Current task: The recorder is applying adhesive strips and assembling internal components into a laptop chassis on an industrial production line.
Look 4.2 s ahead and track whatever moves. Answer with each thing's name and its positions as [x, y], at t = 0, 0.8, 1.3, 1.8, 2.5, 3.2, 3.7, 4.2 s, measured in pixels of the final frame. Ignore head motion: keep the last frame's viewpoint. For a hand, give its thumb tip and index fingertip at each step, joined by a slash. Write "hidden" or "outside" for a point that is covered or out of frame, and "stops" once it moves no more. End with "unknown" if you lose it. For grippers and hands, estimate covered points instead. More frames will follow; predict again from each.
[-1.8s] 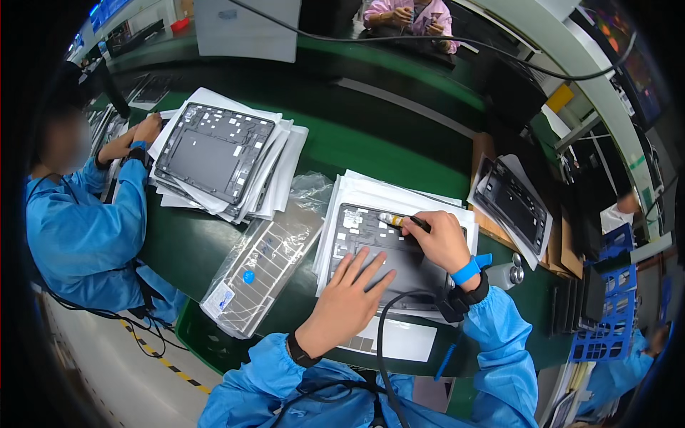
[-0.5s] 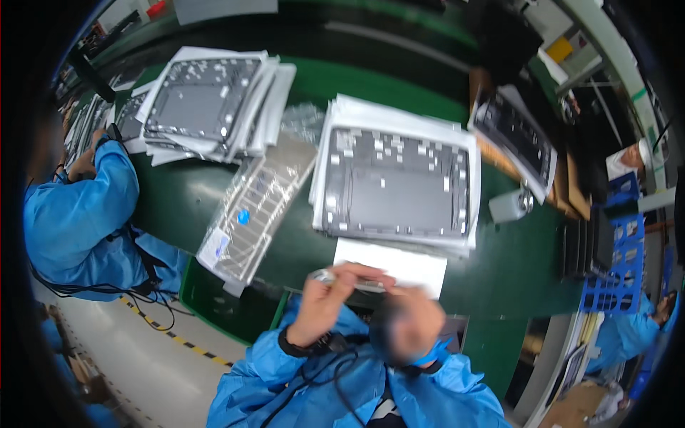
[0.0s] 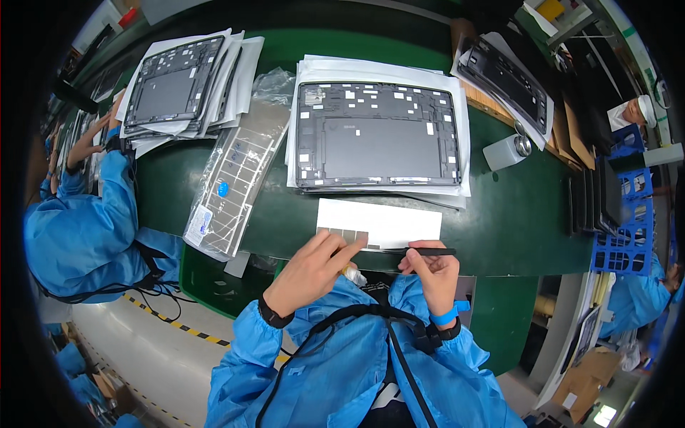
black tweezers: [422, 251] [414, 251] [417, 250] [417, 248] [418, 250] [484, 113] [471, 121] [472, 125]
yellow tool with white wrapped tip: [352, 274] [354, 269] [354, 269] [353, 268] [354, 267] [368, 196] [405, 156] [405, 148]
dark gray laptop chassis: [378, 135] [378, 135] [378, 135] [378, 135] [378, 135] [363, 149] stops
left hand: [349, 264]/[368, 240] [354, 257]/[377, 240] [356, 256]/[378, 240] [355, 256]/[376, 239] [356, 255]/[378, 239] [360, 180]/[404, 163] [407, 146]/[431, 123] [412, 141]/[430, 117]
right hand: [409, 252]/[409, 247] [405, 248]/[405, 244] [407, 249]/[407, 243] [406, 247]/[405, 242] [408, 248]/[408, 242] [473, 108]/[471, 108] [463, 116]/[461, 114] [460, 120]/[459, 119]

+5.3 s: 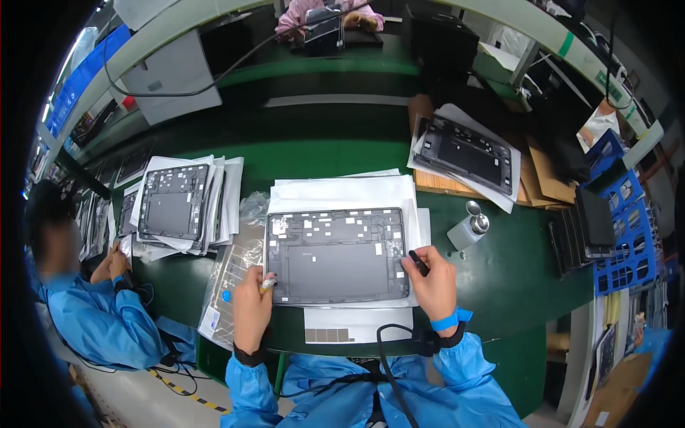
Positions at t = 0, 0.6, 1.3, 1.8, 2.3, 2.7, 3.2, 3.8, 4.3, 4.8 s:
black tweezers: [418, 262] [424, 252] hidden hidden [420, 286] [423, 224] [418, 206] [409, 181] [351, 184] [364, 180]
yellow tool with white wrapped tip: [267, 284] [260, 273] [317, 291] [328, 289] [339, 280] [265, 269] [372, 256] [377, 180] [327, 193] [340, 186]
dark gray laptop chassis: [337, 256] [344, 250] [476, 148] [473, 155] stops
dark gray laptop chassis: hidden hidden [333, 272] [331, 272] [345, 266] [348, 222] stops
left hand: [268, 279]/[262, 271] [265, 262]/[269, 271] [316, 280]/[319, 253] [322, 275]/[316, 246] [333, 272]/[324, 242] [271, 257]/[271, 241] [371, 276]/[372, 237] [331, 258]/[332, 227] [330, 264]/[332, 235] [335, 260]/[333, 230]
right hand: [404, 260]/[416, 259] [403, 255]/[410, 247] [517, 162]/[512, 165] [499, 242]/[494, 242] [402, 278]/[408, 282] [417, 220]/[427, 231] [368, 277]/[372, 266] [388, 186]/[393, 188] [336, 188]/[348, 195] [349, 186]/[362, 192]

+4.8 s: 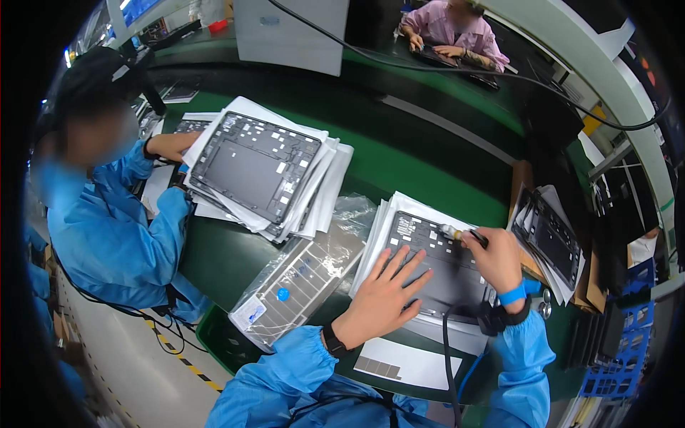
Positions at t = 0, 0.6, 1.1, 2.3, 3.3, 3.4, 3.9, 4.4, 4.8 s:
black tweezers: [478, 238] [457, 381] [444, 382] [424, 383] [467, 381] [502, 364] [522, 267] [513, 273] [513, 273]
yellow tool with white wrapped tip: [453, 232] [413, 322] [374, 387] [374, 390] [376, 391] [375, 394] [443, 317] [460, 298] [462, 293]
dark gray laptop chassis: [437, 265] [437, 265] [437, 265] [437, 265] [437, 265] [437, 265] [429, 280] stops
left hand: [419, 302]/[429, 272] [395, 356]/[412, 348] [378, 377]/[399, 367] [375, 374]/[399, 370] [383, 380]/[405, 367] [395, 380]/[418, 362] [451, 309]/[471, 293] [464, 288]/[485, 265] [466, 281]/[488, 264]
right hand: [464, 238]/[469, 246] [451, 371]/[453, 364] [431, 382]/[432, 374] [417, 382]/[418, 376] [461, 380]/[465, 371] [495, 362]/[497, 354] [511, 265]/[512, 259] [505, 270]/[504, 265] [506, 269]/[505, 266]

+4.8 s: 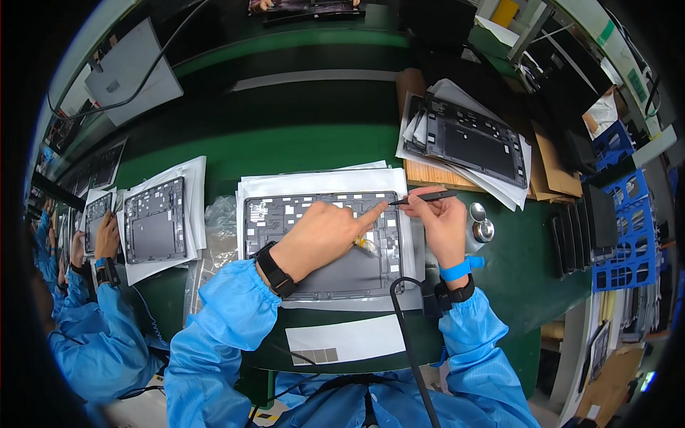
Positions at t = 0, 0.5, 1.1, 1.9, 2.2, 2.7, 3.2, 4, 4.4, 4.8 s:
black tweezers: [425, 198] [432, 220] [422, 228] [416, 237] [430, 233] [417, 230] [410, 229] hidden hidden hidden
yellow tool with white wrapped tip: [365, 245] [365, 242] [263, 297] [264, 291] [254, 283] [243, 238] [253, 230] [208, 228] [176, 234] [167, 265]
dark gray laptop chassis: [322, 246] [322, 247] [325, 242] [327, 237] [328, 238] [325, 230] [323, 228] [332, 222] [333, 204] [333, 252]
left hand: [365, 230]/[385, 201] [363, 231]/[384, 201] [262, 287]/[244, 259] [261, 284]/[251, 261] [258, 279]/[244, 256] [252, 238]/[243, 237] [249, 231]/[242, 233] [224, 214]/[240, 209] [204, 215]/[226, 210] [195, 250]/[215, 241]
right hand: [412, 198]/[412, 194] [425, 224]/[427, 224] [398, 236]/[411, 232] [400, 236]/[409, 228] [411, 232]/[419, 224] [398, 233]/[407, 230] [392, 232]/[409, 222] [419, 243]/[405, 234] [447, 267]/[428, 263] [412, 303]/[403, 285]

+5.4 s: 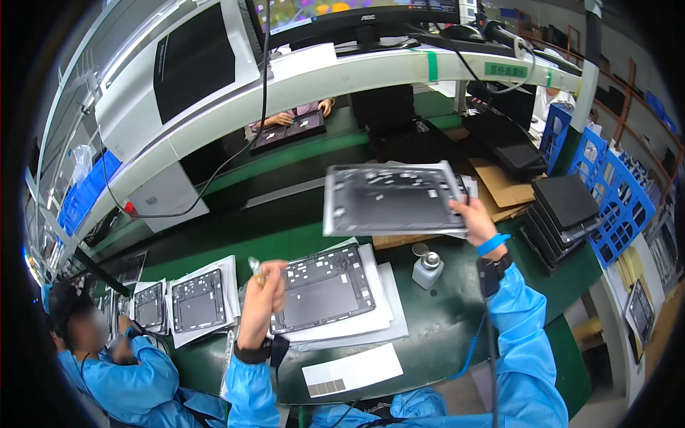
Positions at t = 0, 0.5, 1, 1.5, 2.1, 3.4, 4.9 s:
black tweezers: hidden hidden [396, 295] [524, 299] [582, 266] [417, 347] [318, 269]
yellow tool with white wrapped tip: [257, 272] [264, 336] [270, 315] [262, 336] [250, 369] [403, 326] [302, 275]
dark gray laptop chassis: [394, 199] [421, 196] stops
left hand: [276, 270]/[285, 270] [281, 333]/[285, 333] [273, 317]/[270, 310] [257, 340]/[258, 326] [257, 359]/[272, 345] [305, 402]/[322, 362] [318, 344]/[304, 314]
right hand: [448, 203]/[444, 203] [491, 189]/[496, 186] [381, 295]/[396, 294] [508, 286]/[495, 301] [576, 257]/[567, 273] [388, 338]/[388, 336] [310, 275]/[317, 275]

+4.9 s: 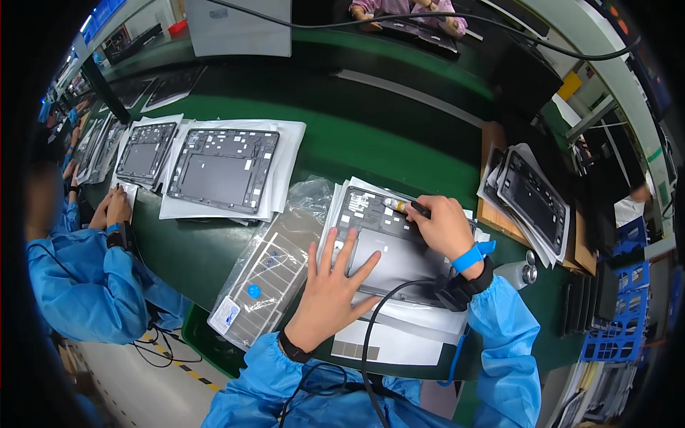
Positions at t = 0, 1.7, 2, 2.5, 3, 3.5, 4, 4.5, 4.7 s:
black tweezers: [421, 210] [440, 381] [411, 357] [410, 353] [409, 353] [408, 355] [455, 352] [502, 246] [496, 247]
yellow tool with white wrapped tip: [396, 204] [339, 381] [357, 371] [355, 371] [354, 372] [352, 376] [339, 373] [413, 291] [429, 275]
left hand: [375, 298]/[382, 257] [348, 369]/[359, 356] [356, 361]/[376, 344] [355, 360]/[375, 344] [357, 359]/[375, 342] [356, 361]/[374, 346] [352, 363]/[370, 346] [406, 277]/[443, 267] [430, 272]/[453, 251]
right hand: [409, 212]/[414, 215] [421, 368]/[416, 370] [400, 354]/[402, 350] [400, 351]/[401, 347] [400, 348]/[399, 349] [400, 348]/[398, 352] [449, 340]/[447, 346] [494, 235]/[491, 242] [489, 238]/[487, 245]

